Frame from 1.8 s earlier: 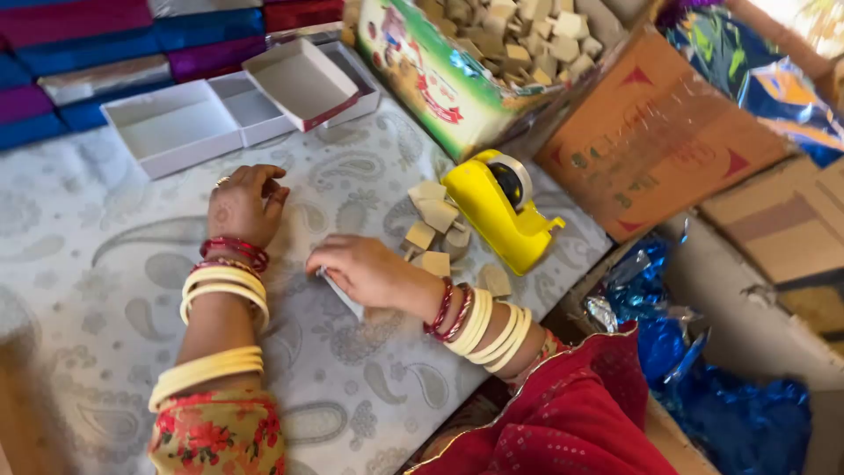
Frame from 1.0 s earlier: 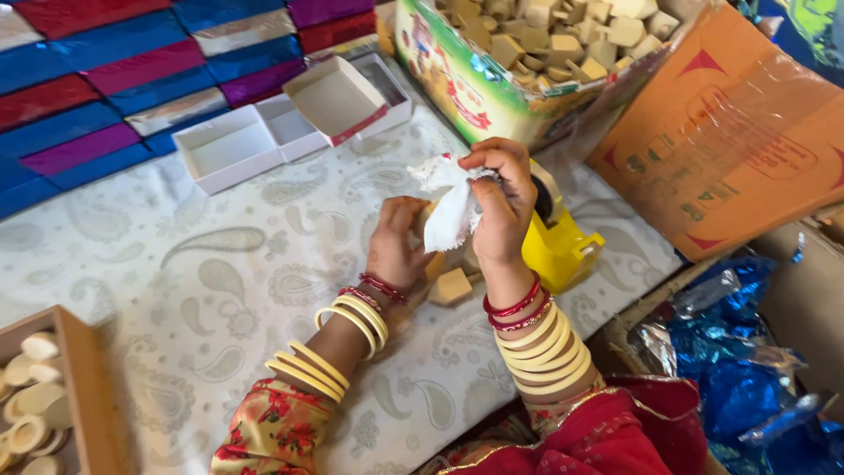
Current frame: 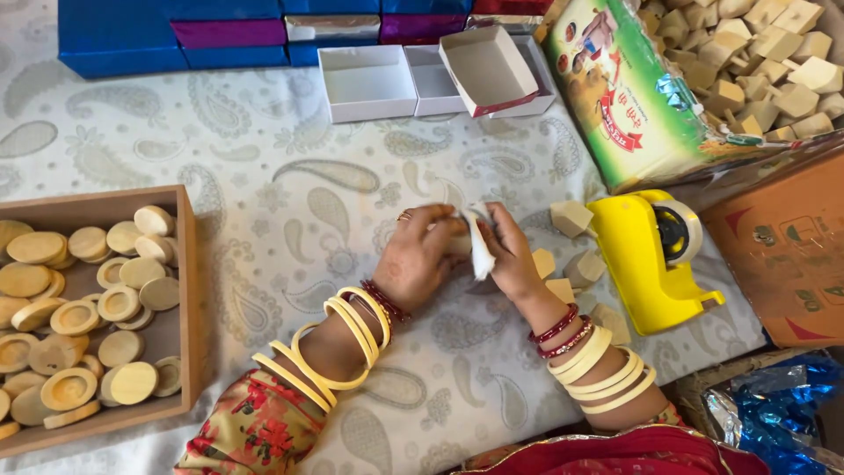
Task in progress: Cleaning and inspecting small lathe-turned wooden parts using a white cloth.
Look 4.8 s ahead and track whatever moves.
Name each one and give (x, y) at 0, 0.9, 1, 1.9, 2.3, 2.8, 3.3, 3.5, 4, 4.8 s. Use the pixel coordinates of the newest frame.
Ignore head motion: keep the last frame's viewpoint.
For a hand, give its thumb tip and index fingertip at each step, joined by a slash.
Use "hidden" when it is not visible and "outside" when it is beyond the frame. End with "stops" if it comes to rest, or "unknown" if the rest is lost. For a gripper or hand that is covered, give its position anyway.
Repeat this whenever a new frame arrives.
white cloth: (480, 248) (488, 242) (491, 247) (484, 243) (481, 246) (488, 244) (484, 234) (486, 236) (481, 237) (488, 231)
left hand: (451, 261)/(461, 222) (461, 251)/(467, 235) (467, 257)/(446, 208) (460, 251)/(455, 222) (460, 256)/(452, 217) (456, 256)/(452, 225) (459, 257)/(463, 232) (466, 266)/(471, 240) (439, 237)/(463, 232) (441, 246)/(463, 252)
right hand: (476, 223)/(472, 220) (474, 242)/(477, 216) (476, 240)/(481, 214) (476, 234)/(476, 217) (475, 237)/(476, 218) (471, 243)/(472, 217) (479, 239)/(482, 203) (481, 240)/(485, 213) (476, 256)/(469, 207) (483, 238)/(477, 205)

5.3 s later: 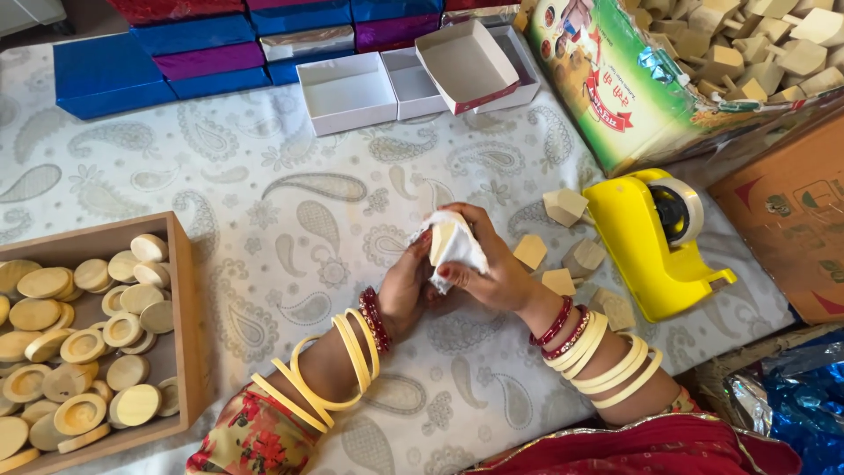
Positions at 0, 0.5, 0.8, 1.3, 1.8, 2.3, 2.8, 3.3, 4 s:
white cloth: (456, 245) (469, 220) (481, 213) (474, 233) (471, 237) (472, 229) (478, 222) (495, 212) (469, 242)
wooden spinning top: (444, 237) (448, 235) (469, 245) (465, 250) (454, 245) (462, 246) (471, 247) (474, 240) (459, 229)
left hand: (422, 235)/(450, 245) (447, 252)/(462, 261) (465, 267)/(474, 272) (452, 261)/(466, 276) (441, 257)/(453, 277) (453, 257)/(461, 265) (462, 262)/(469, 273) (463, 259)/(476, 273) (440, 248)/(461, 250)
right hand: (449, 265)/(446, 211) (474, 220)/(459, 210) (484, 211)/(475, 203) (470, 233)/(465, 223) (467, 249)/(463, 215) (464, 230)/(457, 214) (480, 218)/(463, 219) (491, 220)/(466, 212) (463, 242)/(459, 208)

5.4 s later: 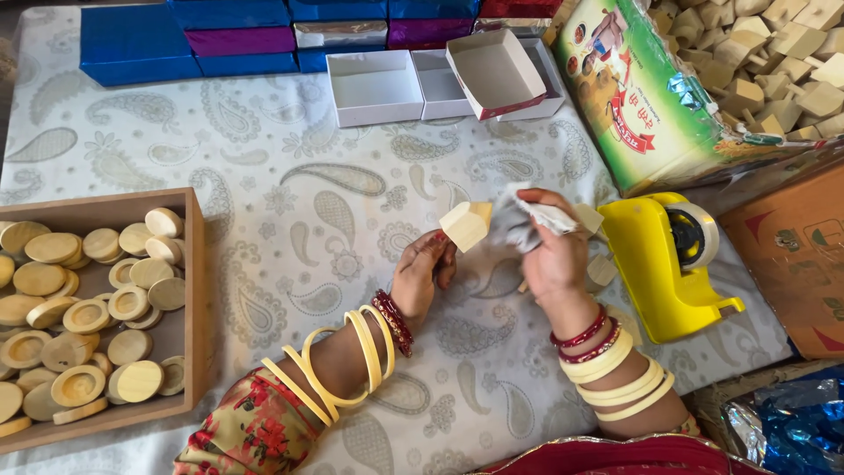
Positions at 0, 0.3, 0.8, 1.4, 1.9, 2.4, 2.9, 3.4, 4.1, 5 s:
white cloth: (530, 219) (479, 222) (485, 211) (484, 226) (484, 230) (499, 220) (486, 222) (468, 253) (475, 250) (508, 246)
wooden spinning top: (466, 224) (454, 216) (453, 218) (467, 229) (464, 223) (478, 241) (463, 231) (446, 235) (458, 239) (479, 240)
left hand: (438, 237)/(447, 258) (430, 234)/(443, 253) (439, 237)/(450, 256) (450, 246)/(458, 267) (449, 242)/(459, 264) (477, 266)/(476, 281) (451, 254)/(457, 253) (441, 247)/(444, 251) (439, 249)/(455, 262) (461, 266)/(478, 271)
right hand: (529, 213)/(523, 192) (484, 243)/(475, 204) (491, 247)/(501, 205) (488, 246)/(479, 187) (487, 238)/(486, 187) (509, 215)/(481, 210) (493, 211)/(475, 204) (470, 252)/(465, 229) (475, 250)/(465, 225) (517, 218)/(481, 216)

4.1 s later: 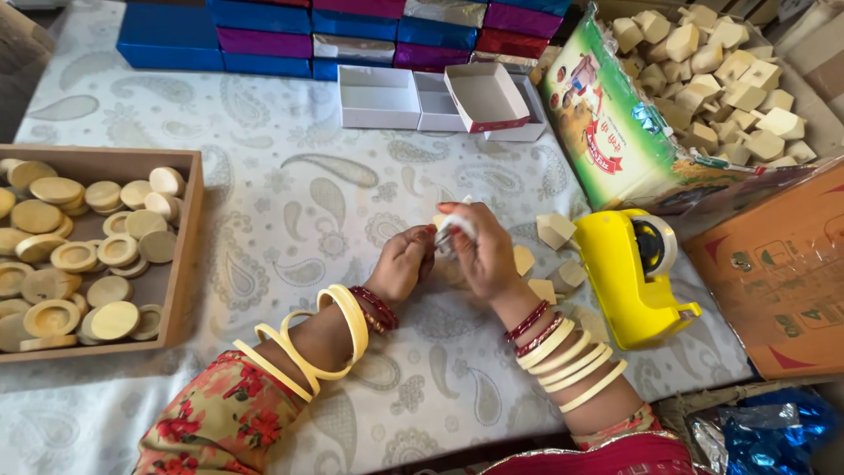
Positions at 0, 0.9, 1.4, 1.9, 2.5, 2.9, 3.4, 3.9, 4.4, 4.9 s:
white cloth: (456, 230) (486, 225) (497, 211) (606, 190) (549, 190) (494, 199) (543, 189) (522, 193) (512, 190) (527, 181)
wooden spinning top: (442, 224) (460, 224) (219, 126) (214, 157) stops
wooden spinning top: (522, 260) (522, 260) (522, 260) (522, 260) (483, 208) (490, 182) (515, 213) (507, 216) (499, 214) (507, 214)
left hand: (424, 232)/(437, 247) (442, 247)/(458, 254) (230, 140)/(244, 141) (481, 244)/(475, 222) (458, 223)/(454, 222) (482, 212)/(480, 221) (502, 244)/(498, 236) (493, 237)/(500, 251) (499, 239)/(505, 259) (498, 239)/(496, 252)
right hand: (456, 226)/(449, 208) (495, 197)/(464, 198) (494, 196)/(480, 196) (616, 176)/(635, 155) (550, 176)/(556, 160) (493, 213)/(507, 166) (556, 184)/(533, 159) (529, 184)/(503, 176) (522, 183)/(492, 181) (546, 176)/(512, 168)

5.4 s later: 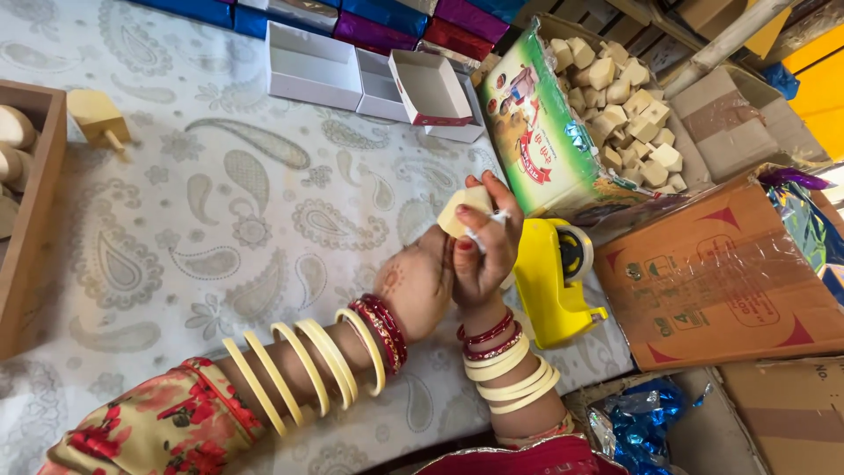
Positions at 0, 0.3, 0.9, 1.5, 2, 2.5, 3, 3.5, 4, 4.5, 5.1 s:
white cloth: (485, 228) (492, 214) (485, 203) (481, 203) (456, 224) (454, 237) (547, 223) (509, 219) (488, 229) (467, 211) (390, 233)
wooden spinning top: (464, 212) (463, 227) (454, 220) (451, 223) (229, 91) (160, 113) (166, 118) stops
wooden spinning top: (477, 295) (477, 295) (477, 295) (477, 295) (477, 295) (477, 295) (477, 295) (452, 235) (462, 209) (447, 195) (364, 250)
left hand: (452, 243)/(444, 243) (455, 264)/(447, 256) (444, 243)/(445, 245) (443, 248)/(454, 263) (255, 124)/(270, 119) (195, 117)/(207, 120) (449, 278)/(460, 249) (441, 252)/(442, 209) (436, 202)/(466, 191) (445, 213)/(444, 159) (371, 278)/(358, 226)
right hand: (479, 239)/(472, 201) (489, 220)/(479, 194) (492, 207)/(475, 194) (489, 202)/(467, 199) (469, 191)/(455, 197) (464, 202)/(447, 209) (588, 209)/(559, 196) (542, 205)/(502, 190) (495, 250)/(480, 194) (473, 222)/(464, 176) (383, 235)/(380, 219)

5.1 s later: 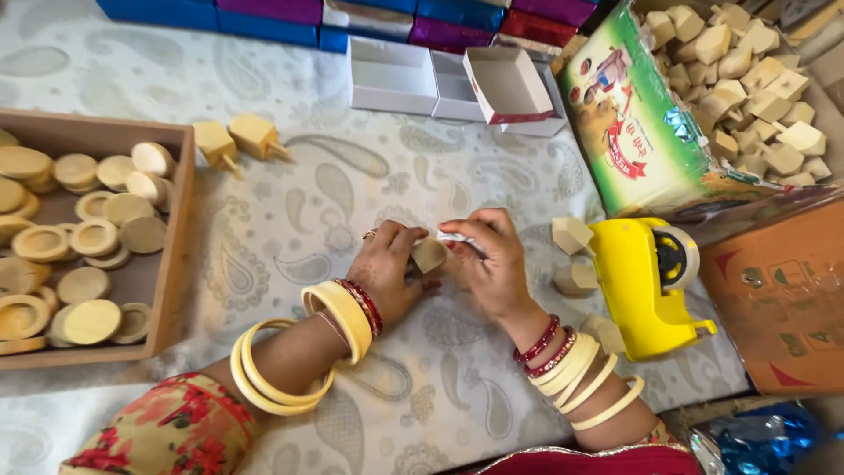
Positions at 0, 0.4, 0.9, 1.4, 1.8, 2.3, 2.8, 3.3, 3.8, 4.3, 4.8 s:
white cloth: (455, 240) (434, 247) (429, 265) (430, 267) (439, 250) (431, 269) (465, 233) (444, 245) (439, 256) (438, 251) (445, 246)
left hand: (434, 283)/(423, 231) (426, 276)/(413, 232) (417, 278)/(411, 229) (415, 283)/(410, 227) (420, 284)/(412, 227) (416, 282)/(412, 234) (424, 268)/(413, 228) (418, 280)/(410, 236) (415, 287)/(410, 245) (421, 281)/(409, 235) (420, 280)/(402, 240)
right hand: (448, 242)/(445, 226) (440, 250)/(429, 232) (427, 268)/(418, 250) (424, 269)/(419, 252) (431, 250)/(425, 236) (423, 268)/(420, 255) (455, 229)/(452, 220) (438, 247)/(433, 230) (428, 259)/(423, 246) (431, 256)/(426, 241) (432, 245)/(432, 235)

